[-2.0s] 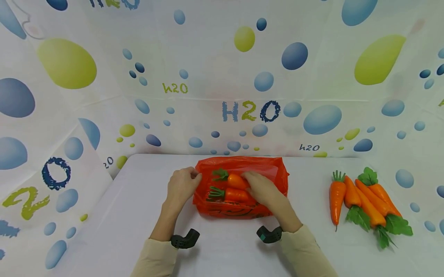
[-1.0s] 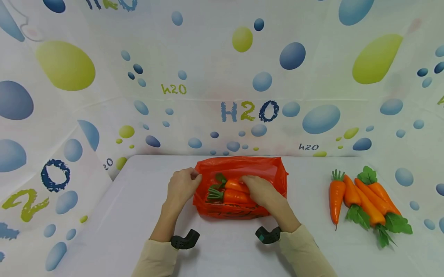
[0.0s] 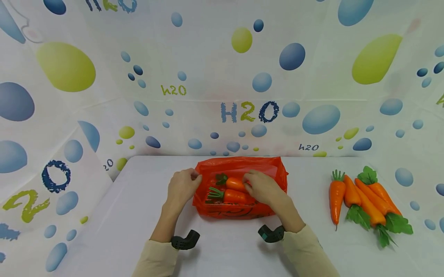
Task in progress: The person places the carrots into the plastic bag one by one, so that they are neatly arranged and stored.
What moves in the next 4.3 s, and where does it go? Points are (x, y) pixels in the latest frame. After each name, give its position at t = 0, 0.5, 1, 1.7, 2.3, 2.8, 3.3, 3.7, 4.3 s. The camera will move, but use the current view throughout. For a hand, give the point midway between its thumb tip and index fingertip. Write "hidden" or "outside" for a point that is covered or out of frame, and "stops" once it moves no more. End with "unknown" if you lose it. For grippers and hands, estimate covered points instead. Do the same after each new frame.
right hand: (238, 186) (243, 182) (247, 177) (251, 175) (251, 175) (251, 175) (254, 173) (263, 166) (280, 158)

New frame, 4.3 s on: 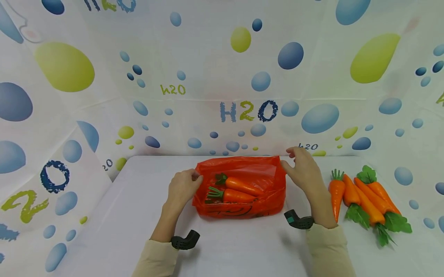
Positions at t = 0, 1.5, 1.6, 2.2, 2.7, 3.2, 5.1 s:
right hand: (280, 158) (303, 157) (304, 157) (315, 160) (320, 164) (324, 169) (321, 180)

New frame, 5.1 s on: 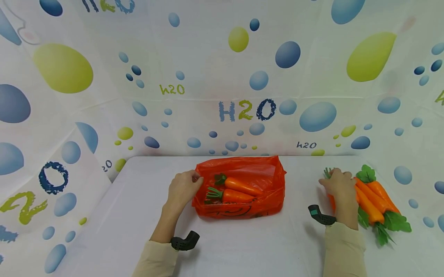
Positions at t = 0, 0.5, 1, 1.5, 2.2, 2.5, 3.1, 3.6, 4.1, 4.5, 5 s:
carrot with green stalks: (333, 198) (330, 195) (329, 195) (328, 195) (326, 192) (325, 191) (322, 188) (320, 184) (317, 181) stops
right hand: (320, 180) (319, 181) (318, 181) (315, 181) (312, 178) (311, 176) (309, 172) (306, 167) (302, 164) stops

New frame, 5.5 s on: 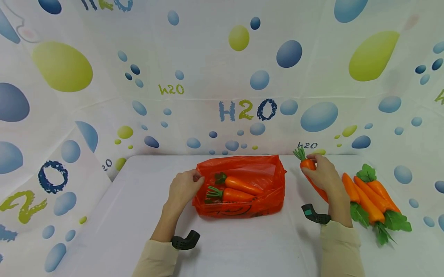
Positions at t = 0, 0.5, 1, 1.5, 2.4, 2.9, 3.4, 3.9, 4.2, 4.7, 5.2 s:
carrot with green stalks: (316, 179) (315, 179) (313, 177) (311, 177) (305, 177) (302, 174) (301, 172) (300, 172) (300, 172) (299, 172) (296, 169)
right hand: (299, 163) (299, 162) (297, 161) (294, 162) (287, 163) (285, 161) (284, 160) (284, 160) (283, 160) stops

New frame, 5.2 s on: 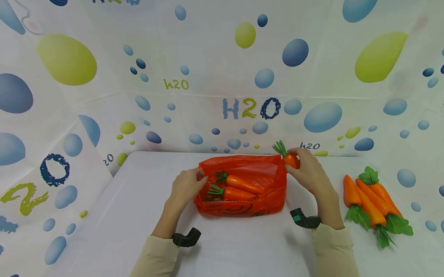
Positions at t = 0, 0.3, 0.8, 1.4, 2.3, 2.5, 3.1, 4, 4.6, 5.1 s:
carrot with green stalks: (298, 169) (295, 166) (292, 158) (289, 153) (278, 153) (275, 155) (268, 157) (266, 155) (269, 152) (261, 158)
right hand: (283, 159) (281, 157) (279, 149) (280, 143) (269, 144) (266, 147) (259, 150) (256, 150) (262, 147) (252, 154)

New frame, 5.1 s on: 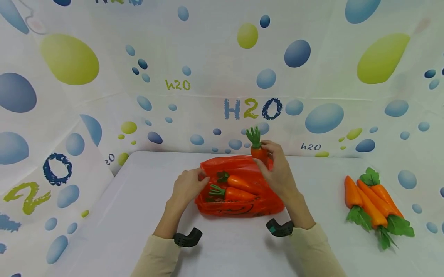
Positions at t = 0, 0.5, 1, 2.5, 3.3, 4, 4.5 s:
carrot with green stalks: (262, 158) (252, 165) (247, 170) (243, 175) (239, 177) (237, 179) (234, 179)
carrot with green leaves: (242, 184) (242, 184) (242, 184) (239, 185) (237, 188) (235, 191) (232, 190)
left hand: (202, 179) (201, 179) (201, 177) (197, 170) (195, 166) (196, 167) (198, 168)
right hand: (253, 154) (240, 163) (236, 167) (236, 180) (234, 190) (229, 188) (223, 184)

